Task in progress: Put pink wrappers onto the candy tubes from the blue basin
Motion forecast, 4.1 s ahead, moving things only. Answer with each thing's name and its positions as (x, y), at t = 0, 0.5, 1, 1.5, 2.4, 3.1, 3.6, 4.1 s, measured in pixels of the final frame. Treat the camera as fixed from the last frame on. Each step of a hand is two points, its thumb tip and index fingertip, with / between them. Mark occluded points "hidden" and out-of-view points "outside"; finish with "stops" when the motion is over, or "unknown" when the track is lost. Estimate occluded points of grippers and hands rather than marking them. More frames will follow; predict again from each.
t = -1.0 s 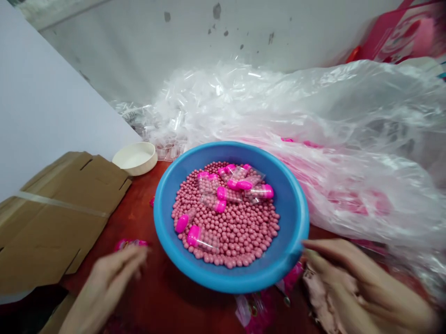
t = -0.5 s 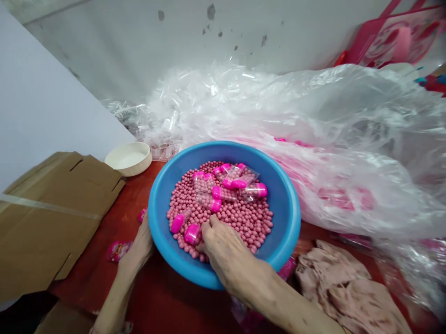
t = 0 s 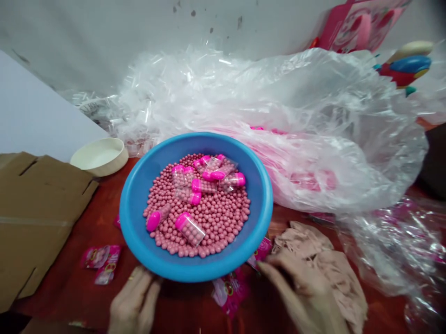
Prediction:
clear candy tube with pink cap: (190, 228) (190, 228) (190, 228) (190, 228) (190, 228) (184, 222) (175, 245) (189, 243)
pink printed wrapper sleeve: (231, 291) (227, 290) (257, 296) (243, 299) (177, 249) (100, 242) (117, 230) (160, 221)
left hand: (159, 278)/(164, 266) (222, 288)/(227, 276) (255, 303)/(251, 312) unknown
right hand: (256, 272)/(256, 282) (239, 286)/(225, 277) (261, 304)/(259, 306) (260, 315)/(251, 291) (190, 241)/(211, 277) (187, 229)/(184, 223) (159, 234)/(173, 239) (173, 238)/(180, 236)

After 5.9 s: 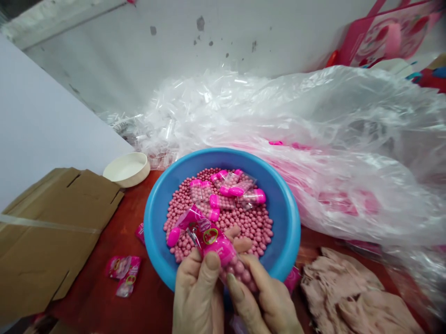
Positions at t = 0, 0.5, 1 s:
clear candy tube with pink cap: (231, 263) (223, 268) (216, 273)

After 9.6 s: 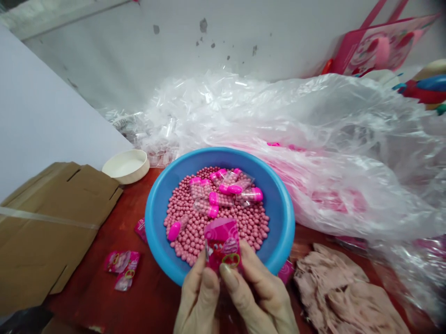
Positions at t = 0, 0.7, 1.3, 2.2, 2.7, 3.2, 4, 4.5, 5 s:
clear candy tube with pink cap: (224, 258) (214, 269) (212, 271) (144, 271) stops
pink printed wrapper sleeve: (223, 245) (210, 258) (206, 263) (146, 267) stops
pink printed wrapper sleeve: hidden hidden hidden (246, 314) (246, 314) (257, 313) (268, 311) outside (231, 297)
right hand: (226, 270)/(220, 247) (218, 297)/(214, 279) (218, 303)/(210, 277) (330, 304)/(328, 297) outside/(367, 321) (288, 326)/(282, 313) (277, 318)/(278, 331) unknown

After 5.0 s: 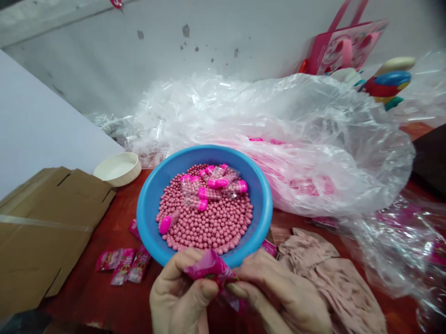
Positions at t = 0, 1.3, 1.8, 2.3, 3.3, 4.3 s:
pink printed wrapper sleeve: (213, 272) (185, 209) (196, 215) (196, 209) (201, 208) (207, 210)
clear candy tube with pink cap: (236, 187) hidden (214, 235) (219, 236) (218, 234) (221, 229)
left hand: (215, 280)/(202, 269) (178, 203)/(178, 197) (184, 204)/(186, 205) (204, 211)/(194, 201) (204, 212)/(198, 204) (210, 211)/(202, 206)

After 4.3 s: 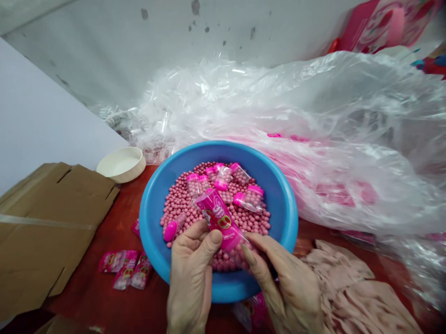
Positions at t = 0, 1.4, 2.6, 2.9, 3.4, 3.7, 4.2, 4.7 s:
pink printed wrapper sleeve: (219, 219) (207, 213) (216, 206) (218, 207) (217, 211) (207, 215) (205, 213) (208, 218)
clear candy tube with pink cap: (237, 247) (231, 240) (226, 240) (227, 241) (227, 243) (222, 244) (223, 244) (227, 247)
left hand: (224, 226)/(214, 218) (223, 224)/(230, 214) (210, 235)/(216, 235) (209, 220)/(221, 226) (212, 231)/(229, 254) (201, 231)/(216, 232) (203, 231)/(212, 238) (206, 243)/(213, 244)
right hand: (251, 251)/(243, 236) (229, 253)/(228, 237) (230, 243)/(232, 214) (232, 239)/(230, 215) (233, 243)/(229, 216) (228, 247)/(224, 222) (221, 253)/(225, 221) (227, 248)/(227, 226)

